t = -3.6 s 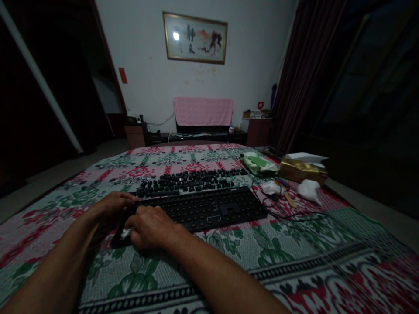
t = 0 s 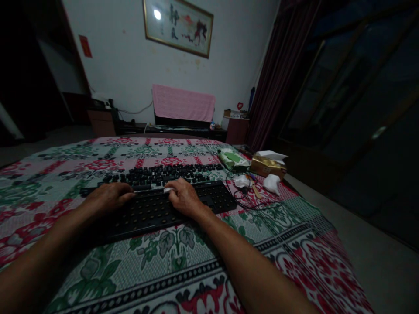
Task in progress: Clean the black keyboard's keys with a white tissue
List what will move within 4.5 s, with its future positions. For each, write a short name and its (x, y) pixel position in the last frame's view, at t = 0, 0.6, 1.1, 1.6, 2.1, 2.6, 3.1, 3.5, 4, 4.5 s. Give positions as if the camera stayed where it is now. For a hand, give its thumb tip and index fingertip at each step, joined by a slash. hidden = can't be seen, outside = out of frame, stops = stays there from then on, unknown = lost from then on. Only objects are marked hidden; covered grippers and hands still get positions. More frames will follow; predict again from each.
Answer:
small crumpled white tissue: (168, 190) (168, 195) (218, 175) (229, 178) (238, 179) stops
left hand: (134, 193)/(132, 194) (133, 194)/(132, 195) (145, 193)/(147, 191) (162, 202)/(168, 199) (161, 201)/(168, 200) (123, 182)/(127, 181) (96, 198)/(100, 199) (104, 197)/(100, 202) (104, 192)/(102, 195) (180, 191)/(184, 189)
right hand: (172, 192)/(165, 188) (172, 195)/(167, 193) (217, 173)/(215, 171) (231, 178)/(229, 176) (212, 177)/(210, 175) (212, 175)/(210, 175) (214, 175)/(214, 179) (216, 175)/(216, 179) (212, 176)/(211, 175) (209, 178)/(208, 175)

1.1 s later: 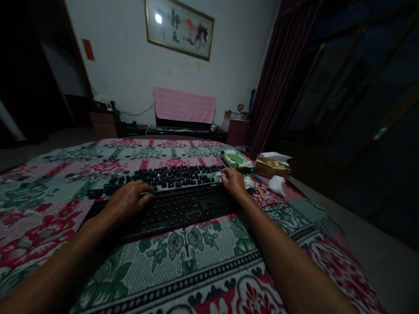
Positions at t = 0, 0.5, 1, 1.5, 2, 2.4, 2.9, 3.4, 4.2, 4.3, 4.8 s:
small crumpled white tissue: (224, 176) (234, 180) (243, 181) stops
left hand: (152, 195)/(153, 193) (169, 204)/(175, 201) (169, 203)/(174, 201) (130, 184)/(134, 182) (103, 200)/(107, 201) (112, 199)/(107, 203) (112, 193)/(109, 197) (187, 192)/(190, 191) (196, 195)/(198, 193) (196, 195)/(198, 193) (212, 222)/(205, 195)
right hand: (222, 174)/(220, 172) (236, 180)/(234, 178) (217, 178)/(215, 176) (217, 177)/(215, 176) (219, 177)/(219, 180) (221, 177)/(220, 180) (217, 177)/(216, 177) (213, 180)/(212, 176) (213, 177)/(211, 177) (215, 175)/(213, 174) (219, 183)/(217, 181)

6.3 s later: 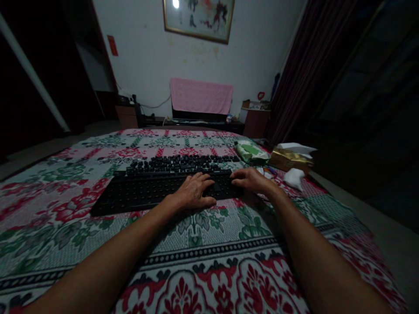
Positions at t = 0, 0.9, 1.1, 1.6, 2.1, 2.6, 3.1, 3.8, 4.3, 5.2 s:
right hand: (233, 181)/(230, 180) (247, 189)/(241, 187) (245, 189)/(239, 187) (242, 186)/(237, 184) (242, 187)/(238, 186) (241, 187)/(238, 186) (241, 189)/(238, 187) (241, 189)/(238, 187) (243, 189)/(238, 188) (241, 186)/(236, 184)

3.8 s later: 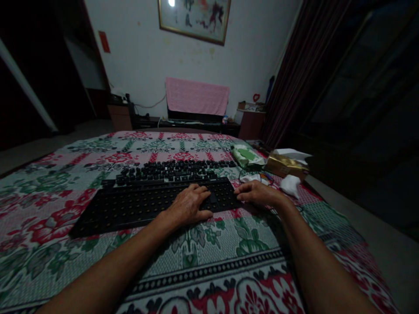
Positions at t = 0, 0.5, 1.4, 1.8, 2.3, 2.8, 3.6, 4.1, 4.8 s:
right hand: (238, 199)/(235, 196) (240, 199)/(235, 197) (238, 195)/(233, 192) (237, 195)/(233, 192) (237, 195)/(233, 192) (238, 196)/(234, 193) (239, 198)/(236, 196) (232, 182)/(228, 180) (222, 177)/(218, 174)

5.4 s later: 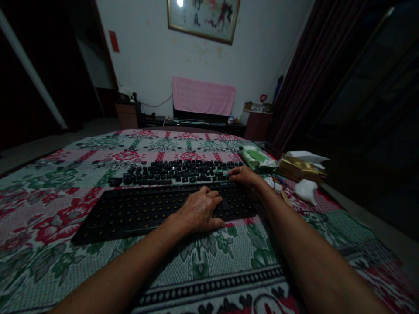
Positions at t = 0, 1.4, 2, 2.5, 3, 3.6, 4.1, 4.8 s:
left hand: (226, 225)/(224, 204) (107, 164)/(112, 162) (109, 182)/(114, 175) (111, 186)/(118, 178) (112, 186)/(117, 180) (112, 188)/(117, 183) (106, 186)/(111, 181) (81, 225)/(91, 218)
right hand: (231, 179)/(228, 176) (183, 187)/(178, 188) (183, 197)/(179, 199) (183, 197)/(179, 198) (182, 197)/(179, 199) (183, 197)/(179, 199) (183, 197)/(179, 199) (101, 219)/(99, 215)

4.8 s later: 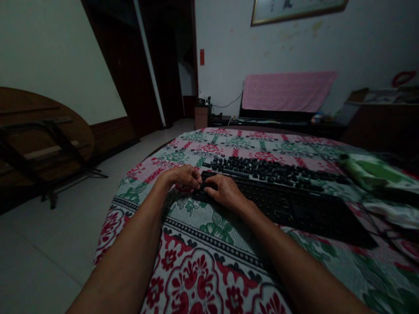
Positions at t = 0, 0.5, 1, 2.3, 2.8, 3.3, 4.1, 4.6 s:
left hand: (197, 188)/(200, 187) (198, 189)/(198, 189) (201, 188)/(205, 177) (220, 192)/(215, 191) (221, 192)/(218, 190) (218, 191)/(218, 191) (217, 195)/(216, 195) (216, 197)/(216, 197)
right hand: (207, 189)/(205, 186) (205, 188)/(205, 189) (219, 206)/(218, 193) (222, 195)/(219, 190) (222, 192)/(222, 190) (224, 194)/(223, 191) (221, 199)/(221, 197) (221, 200)/(222, 199)

